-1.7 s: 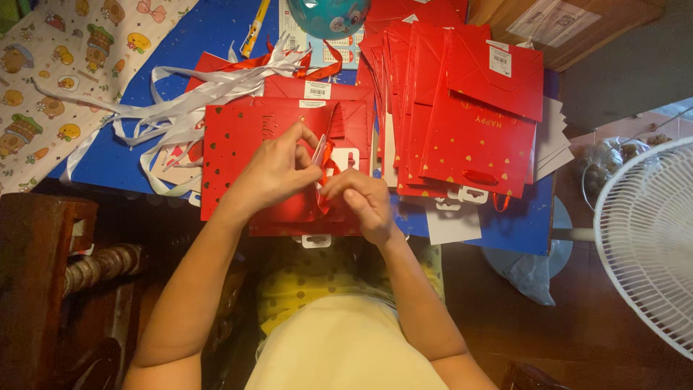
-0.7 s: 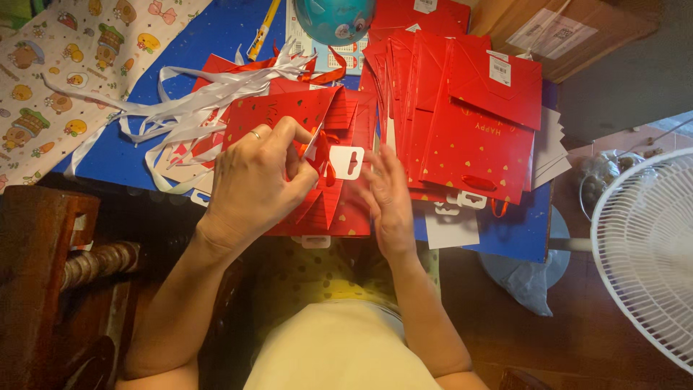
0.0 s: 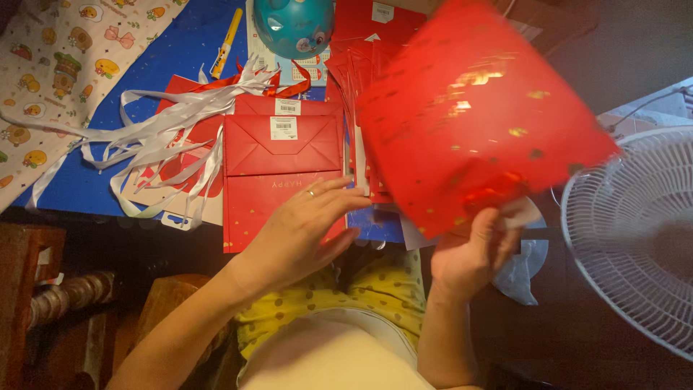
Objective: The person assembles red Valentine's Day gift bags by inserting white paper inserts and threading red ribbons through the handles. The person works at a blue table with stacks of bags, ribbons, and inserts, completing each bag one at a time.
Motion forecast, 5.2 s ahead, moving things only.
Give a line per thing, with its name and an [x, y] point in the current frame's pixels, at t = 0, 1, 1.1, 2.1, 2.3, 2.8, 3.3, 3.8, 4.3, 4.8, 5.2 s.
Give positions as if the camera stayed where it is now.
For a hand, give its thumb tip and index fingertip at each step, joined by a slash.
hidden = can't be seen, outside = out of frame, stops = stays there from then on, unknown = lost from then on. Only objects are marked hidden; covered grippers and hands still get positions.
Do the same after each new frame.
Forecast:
red Valentine's gift bag: [482, 117] [456, 125] stops
red Valentine's gift bag: [284, 179] [277, 163] [276, 161] [280, 174] [280, 174] [280, 174] [280, 174] [280, 174] [283, 174] [283, 172] [281, 145]
red ribbon: hidden hidden hidden [254, 36] [207, 73] [323, 166] [350, 143] [164, 160] stops
left hand: [353, 235]/[361, 207] [307, 188]/[304, 171] [300, 179]/[298, 165] [262, 22]/[261, 26] [204, 56]/[204, 55] [310, 175]/[311, 167] [277, 151]/[278, 144] [253, 200]/[246, 150] [276, 262]/[291, 197] [275, 255]/[288, 192] [292, 183]/[293, 176]
right hand: [488, 218]/[505, 196] [310, 170]/[302, 137] [299, 167]/[296, 135] [298, 188]/[301, 153] [297, 187]/[300, 152] [334, 166]/[329, 150] [432, 140]/[426, 133] [452, 222]/[451, 217] [378, 226]/[375, 218] [332, 223]/[327, 217] [313, 215]/[305, 201]

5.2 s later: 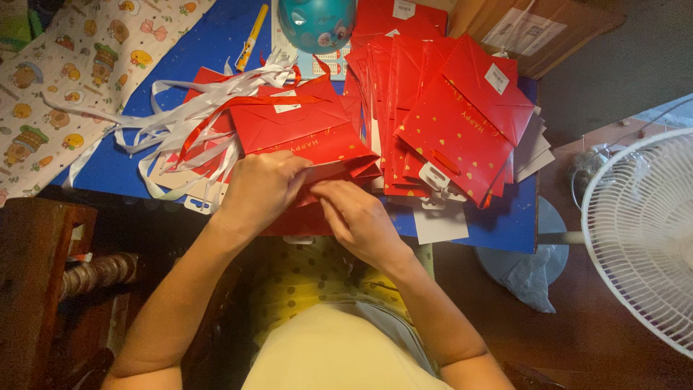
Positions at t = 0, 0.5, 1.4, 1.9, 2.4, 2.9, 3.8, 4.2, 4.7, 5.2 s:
red Valentine's gift bag: [298, 135] [290, 105] [285, 126] [285, 126] [287, 118] [286, 116] [284, 111] [297, 147] [329, 138] [338, 129]
stack of white paper inserts: [533, 149] [533, 149] [526, 146] [571, 129] [428, 126] [418, 120] [424, 114] [422, 120] [447, 124] [447, 124]
white paper insert: hidden hidden hidden hidden hidden hidden [427, 114] [433, 128] [329, 163] hidden
left hand: [308, 173]/[309, 166] [276, 116]/[282, 102] [423, 251]/[436, 225] [398, 224]/[405, 200] [358, 202]/[362, 180] [302, 187]/[321, 142] [279, 134]/[285, 114] [256, 140]/[263, 118] [284, 115]/[291, 92] [335, 129]/[338, 117]
right hand: [327, 204]/[319, 190] [308, 174]/[299, 154] [504, 160]/[548, 138] [601, 168]/[605, 165] [436, 151]/[475, 126] [409, 165]/[462, 115] [416, 160]/[459, 111] [450, 139]/[475, 99] [406, 138]/[399, 133] [332, 153]/[332, 151]

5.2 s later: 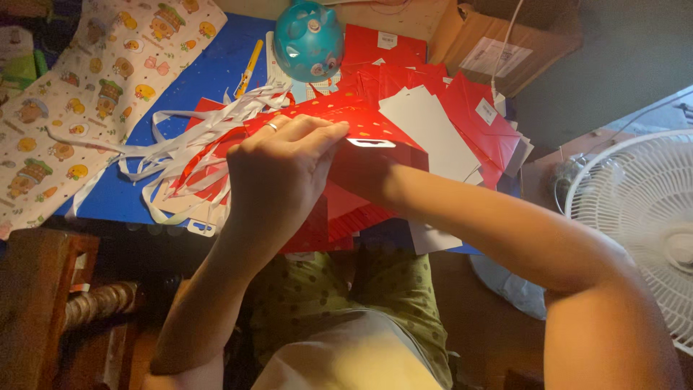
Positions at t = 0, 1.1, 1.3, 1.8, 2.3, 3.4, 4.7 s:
red Valentine's gift bag: [336, 146] [327, 157] [327, 150] [309, 171] [313, 191] [303, 165] [298, 183]
left hand: [336, 144]/[339, 133] [321, 149]/[325, 134] [299, 135]/[305, 118] [234, 127]/[224, 101] [281, 164]/[260, 114] [271, 142]/[266, 141] [248, 172]/[261, 147]
right hand: [330, 169]/[329, 167] [293, 186]/[283, 174] [284, 184]/[270, 169] [406, 103]/[377, 98] [347, 147]/[354, 103] [331, 135]/[332, 129] [357, 135]/[340, 118]

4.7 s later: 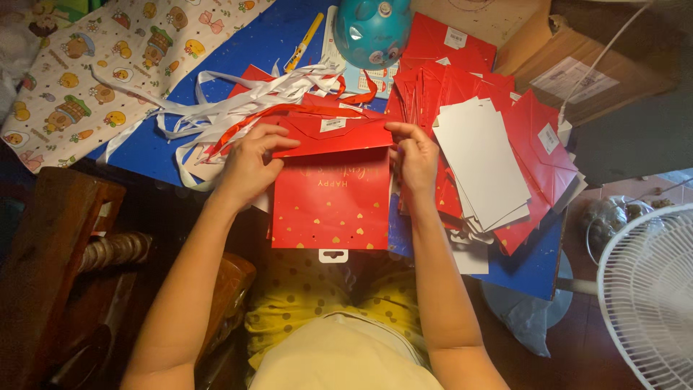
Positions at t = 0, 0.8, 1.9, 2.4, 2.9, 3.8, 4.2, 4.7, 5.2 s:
red Valentine's gift bag: [331, 182] [329, 214] [320, 206] [330, 187] [330, 184] [329, 182] [331, 179] [341, 150] [341, 150]
red ribbon: [265, 112] [265, 112] [265, 112] [289, 102] [345, 146] [376, 220] [434, 252] [371, 281] [352, 238]
left hand: [282, 160]/[301, 137] [296, 185]/[340, 156] [353, 206]/[351, 160] [270, 118]/[260, 101] [334, 162]/[341, 160] [322, 259]/[320, 246] [302, 248]/[313, 220] [334, 196]/[338, 188] [335, 199]/[340, 185]
right hand: [402, 142]/[388, 121] [365, 196]/[382, 142] [357, 194]/[354, 158] [365, 178]/[349, 155] [349, 161]/[332, 153] [424, 159]/[414, 155] [609, 278]/[585, 279] [370, 204]/[363, 205] [349, 202]/[353, 199]

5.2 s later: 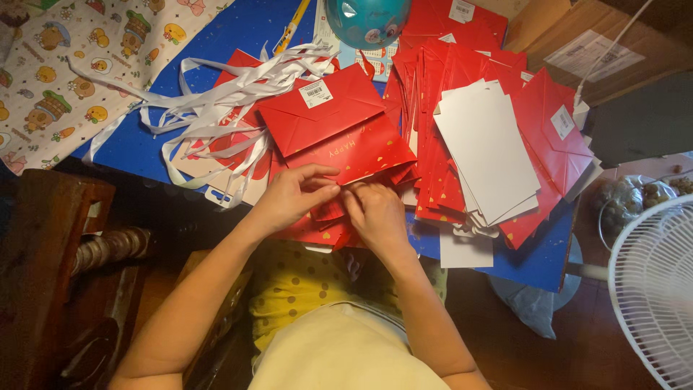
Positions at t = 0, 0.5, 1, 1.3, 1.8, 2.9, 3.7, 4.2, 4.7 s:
red Valentine's gift bag: [336, 139] [335, 140] [331, 153] [330, 152] [332, 152] [318, 149] stops
red ribbon: [349, 233] [341, 231] [334, 171] [330, 169] [341, 178] [339, 192] [342, 207] [334, 229] [330, 235]
left hand: [331, 191]/[336, 175] [338, 193]/[342, 187] [294, 123]/[296, 123] [287, 111]/[290, 109] [304, 140]/[314, 138] [324, 143]/[339, 148] [353, 167]/[361, 148] [355, 180]/[357, 173] [354, 182]/[351, 178]
right hand: [346, 193]/[350, 190] [349, 198]/[350, 197] [361, 203]/[354, 202] [364, 196]/[375, 173] [359, 204]/[359, 186] [333, 213]/[354, 212] [373, 199]/[376, 182] [375, 203]/[380, 176] [364, 234]/[372, 195]

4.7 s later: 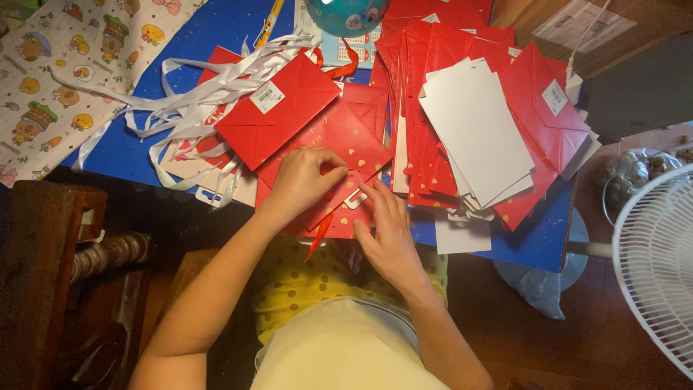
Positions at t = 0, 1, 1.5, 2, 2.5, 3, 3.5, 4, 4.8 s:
red Valentine's gift bag: [303, 139] [303, 157] [304, 168] [291, 171] [284, 175] [283, 174] [284, 174] [286, 171] [278, 172]
red ribbon: [323, 225] [314, 249] [336, 254] [329, 225] [323, 221] [321, 213] [344, 189] [367, 184] [279, 155]
left hand: [344, 170]/[341, 167] [341, 199]/[338, 202] [351, 201]/[347, 201] [337, 189]/[333, 188] [338, 187]/[334, 190] [332, 154]/[339, 163] [332, 168]/[340, 159] [342, 210]/[340, 171] [242, 186]/[256, 163]
right hand: [356, 222]/[362, 183] [343, 237]/[360, 212] [358, 235]/[377, 220] [364, 226]/[378, 192] [351, 195]/[354, 183] [357, 183]/[356, 182] [419, 189]/[421, 184] [424, 197]/[426, 191] [322, 250]/[318, 215]

